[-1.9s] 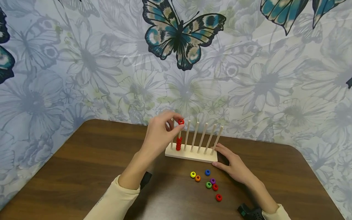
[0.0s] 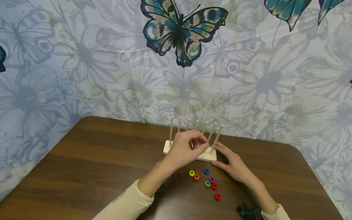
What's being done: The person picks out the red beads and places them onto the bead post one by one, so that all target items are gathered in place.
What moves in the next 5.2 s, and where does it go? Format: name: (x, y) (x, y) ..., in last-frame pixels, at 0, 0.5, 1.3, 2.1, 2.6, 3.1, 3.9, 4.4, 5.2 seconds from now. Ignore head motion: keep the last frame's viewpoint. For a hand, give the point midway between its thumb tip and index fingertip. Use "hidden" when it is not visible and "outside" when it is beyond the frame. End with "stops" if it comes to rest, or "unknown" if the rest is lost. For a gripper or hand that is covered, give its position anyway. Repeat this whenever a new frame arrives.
red bead: (214, 186) (214, 186) (214, 188) (216, 190) (215, 172) (197, 134) (181, 117) (180, 118) (178, 132)
left hand: (204, 146) (211, 173) (210, 191) (212, 191) (211, 173) (194, 137) (178, 118) (177, 119) (186, 124)

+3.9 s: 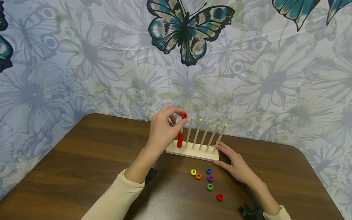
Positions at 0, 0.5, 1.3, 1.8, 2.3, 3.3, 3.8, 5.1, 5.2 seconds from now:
red bead: (184, 116) (184, 117) (182, 131) stops
red bead: (220, 197) (220, 197) (220, 197) (220, 197) (220, 197) (221, 196) (221, 198) (198, 133) (192, 126)
left hand: (182, 117) (181, 118) (190, 123) (209, 147) (216, 165) (220, 197) (217, 200) (195, 135) (190, 128)

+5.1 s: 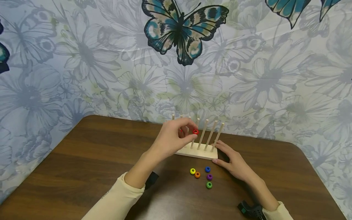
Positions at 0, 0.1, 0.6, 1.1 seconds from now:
red bead: (196, 132) (190, 125) (181, 114) (181, 115)
left hand: (193, 134) (187, 127) (178, 115) (178, 116)

